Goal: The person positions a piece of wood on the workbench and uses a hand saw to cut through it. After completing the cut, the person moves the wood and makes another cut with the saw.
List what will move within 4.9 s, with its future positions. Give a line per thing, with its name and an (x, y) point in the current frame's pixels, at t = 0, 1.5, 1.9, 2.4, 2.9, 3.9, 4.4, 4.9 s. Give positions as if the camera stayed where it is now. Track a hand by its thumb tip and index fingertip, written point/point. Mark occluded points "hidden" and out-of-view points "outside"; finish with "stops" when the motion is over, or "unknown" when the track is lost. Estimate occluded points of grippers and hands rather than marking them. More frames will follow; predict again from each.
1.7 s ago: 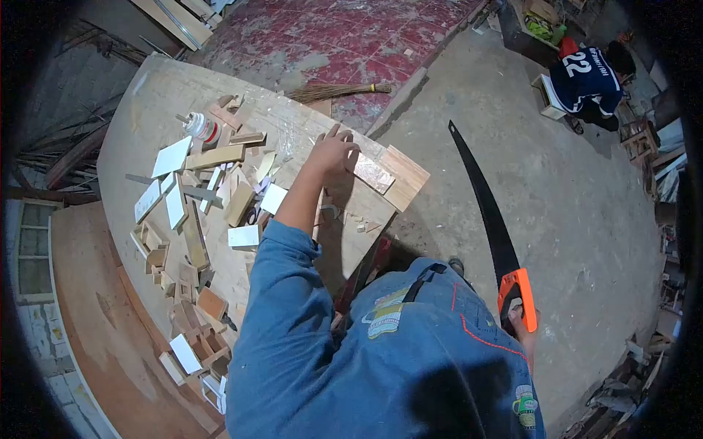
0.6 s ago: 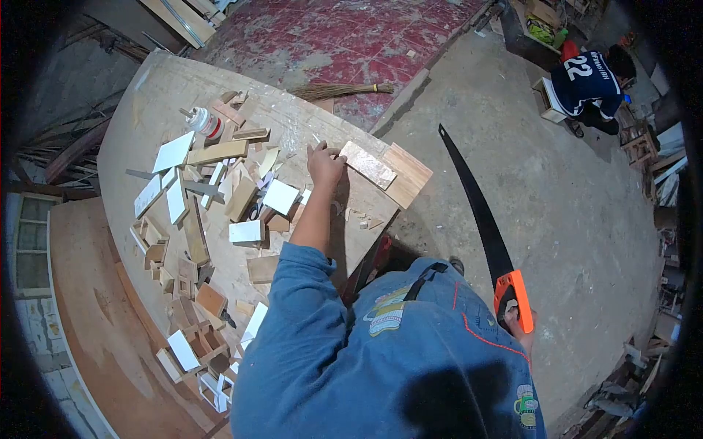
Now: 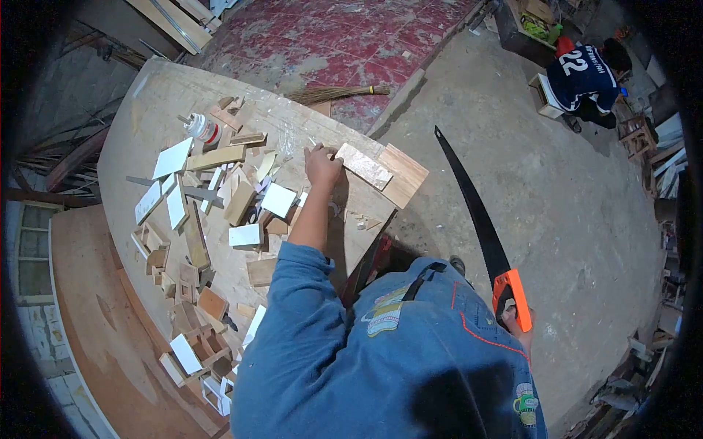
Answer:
hand saw with orange handle: (487, 232) (491, 230) (471, 231) (470, 223) (476, 231) (491, 234) (488, 224) (480, 215)
left hand: (339, 161)/(334, 152) (369, 176)/(362, 158) (382, 181)/(365, 164) stops
right hand: (504, 312)/(511, 319) (507, 312)/(517, 323) (507, 302)/(519, 306) (525, 280)/(530, 282) (531, 287)/(538, 287) (545, 295)/(551, 294) (551, 285)/(557, 286) (540, 268)/(547, 268)

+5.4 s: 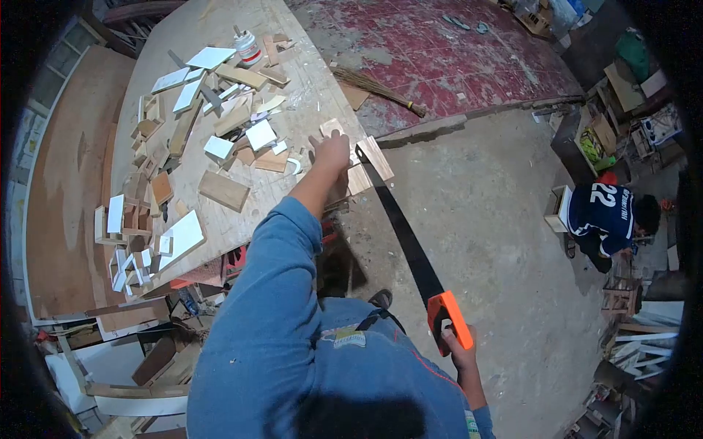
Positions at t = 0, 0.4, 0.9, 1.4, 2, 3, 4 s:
hand saw with orange handle: (412, 248) (403, 240) (416, 263) (401, 248) (410, 249) (416, 256) (427, 308)
left hand: (346, 162)/(343, 145) (348, 165)/(341, 146) (346, 163)/(342, 145) (346, 163)/(341, 145) (345, 161)/(340, 143) (345, 158)/(340, 141) (337, 150)/(338, 139)
right hand: (442, 333)/(447, 343) (428, 325)/(436, 328) (439, 345)/(447, 348) (425, 334)/(436, 338) (434, 334)/(446, 341) (437, 345)/(443, 347) (409, 387)/(411, 394)

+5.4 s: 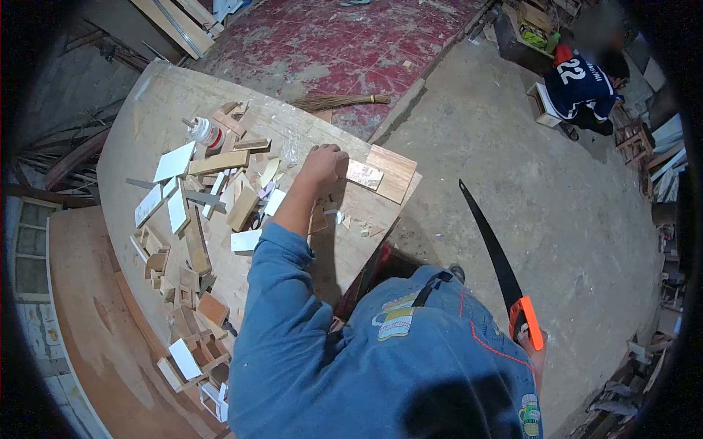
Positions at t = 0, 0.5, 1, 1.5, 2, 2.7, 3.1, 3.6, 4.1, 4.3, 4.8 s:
hand saw with orange handle: (503, 263) (510, 252) (508, 242) (506, 238) (483, 233) (469, 234) (468, 233) (466, 237) (466, 233) (452, 233) (449, 237)
L-shaped plywood board: (390, 175) (371, 163) stops
small pale rectangular wood plank: (358, 172) (361, 185) (354, 192) stops
left hand: (333, 175)/(345, 157) (348, 212)/(337, 198) (329, 212)/(314, 192) (335, 216)/(340, 214) (335, 216)/(338, 216) (338, 221)/(339, 214) (336, 217)/(327, 204) (382, 181)/(368, 163) (378, 180)/(373, 170) stops
right hand: (521, 336)/(525, 334) (524, 323)/(530, 326) (526, 313)/(532, 312) (529, 311)/(534, 313) (516, 313)/(524, 315) (506, 308)/(510, 308) (506, 309)/(516, 312) (501, 310)/(513, 315) (500, 314)/(508, 323) (489, 313)/(500, 316) (492, 310)/(503, 311)

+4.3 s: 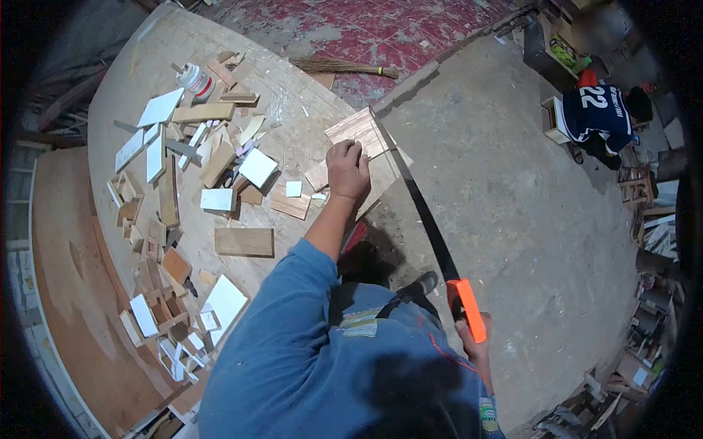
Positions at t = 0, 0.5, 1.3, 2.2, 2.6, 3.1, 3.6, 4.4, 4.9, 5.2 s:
hand saw with orange handle: (433, 230) (429, 233) (431, 249) (448, 262) (432, 243) (433, 239) (432, 243) (441, 251) (438, 267) (459, 258)
right hand: (455, 325)/(465, 330) (458, 321)/(469, 324) (462, 331)/(474, 334) (478, 347)/(481, 352) (466, 330)/(477, 331) (466, 323)/(478, 325) (466, 324)/(477, 327) (469, 336)/(480, 338) (467, 351)/(481, 354) (493, 355)/(495, 355)

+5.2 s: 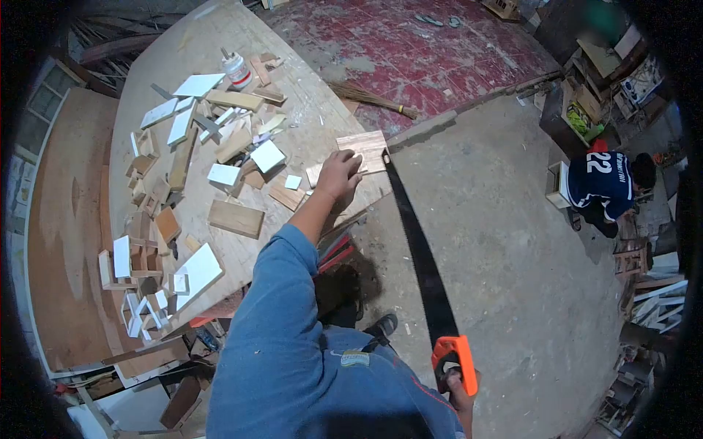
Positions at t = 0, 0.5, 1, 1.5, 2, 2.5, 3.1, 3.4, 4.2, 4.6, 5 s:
hand saw with orange handle: (428, 274) (432, 247) (421, 190) (428, 140) (426, 114) (434, 125) (451, 166) (447, 185) (436, 185) (429, 186) (449, 183)
L-shaped plywood board: (362, 154) (362, 154) (362, 154) (362, 154) (348, 162) (352, 150) (379, 158) (388, 163) (388, 161) (390, 160) (385, 158)
small pale rectangular wood plank: (333, 170) (300, 183) (248, 176) (242, 158) (251, 157) stops
left hand: (359, 175)/(359, 160) (318, 195)/(316, 174) (277, 168)/(273, 148) (277, 147)/(266, 127) (330, 187)/(317, 174) (345, 186)/(329, 167) (369, 189)/(354, 172) (377, 191)/(364, 174) (380, 188)/(368, 166) (393, 188)/(372, 151) (368, 198)/(355, 169)
right hand: (449, 379)/(451, 381) (446, 350)/(450, 357) (431, 288)/(437, 295) (470, 210)/(482, 218) (480, 166)/(488, 174) (482, 187)/(489, 193) (471, 241)/(478, 250) (460, 264)/(468, 271) (456, 265)/(461, 270) (453, 261)/(458, 264) (469, 257)/(474, 264)

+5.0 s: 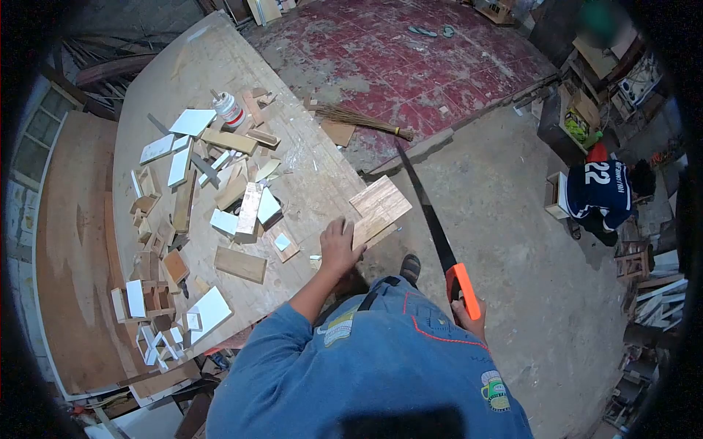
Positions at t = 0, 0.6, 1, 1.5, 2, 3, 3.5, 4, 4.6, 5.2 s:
hand saw with orange handle: (438, 234) (439, 226) (442, 223) (433, 219) (438, 221) (439, 220) (437, 224) (418, 236) (409, 247) (421, 248)
L-shaped plywood board: (377, 210) (354, 214) (377, 206) (368, 200) (374, 200) (379, 205) (356, 195) (371, 203) (382, 205) (384, 206)
left hand: (362, 246)/(349, 219) (384, 233)/(362, 199) (375, 251)/(387, 216) (374, 230)/(347, 199) (365, 229)/(353, 193) (389, 213)/(371, 179) (386, 225)/(367, 196) (380, 243)/(367, 198) (388, 227)/(368, 198) (381, 238)/(372, 199)
right hand: (454, 304)/(459, 310) (457, 294)/(463, 298) (461, 291)/(467, 296) (456, 288)/(463, 294) (458, 289)/(465, 295) (457, 289)/(464, 294) (455, 293)/(461, 296) (437, 305)/(442, 309) (418, 318)/(424, 321) (444, 308)/(451, 313)

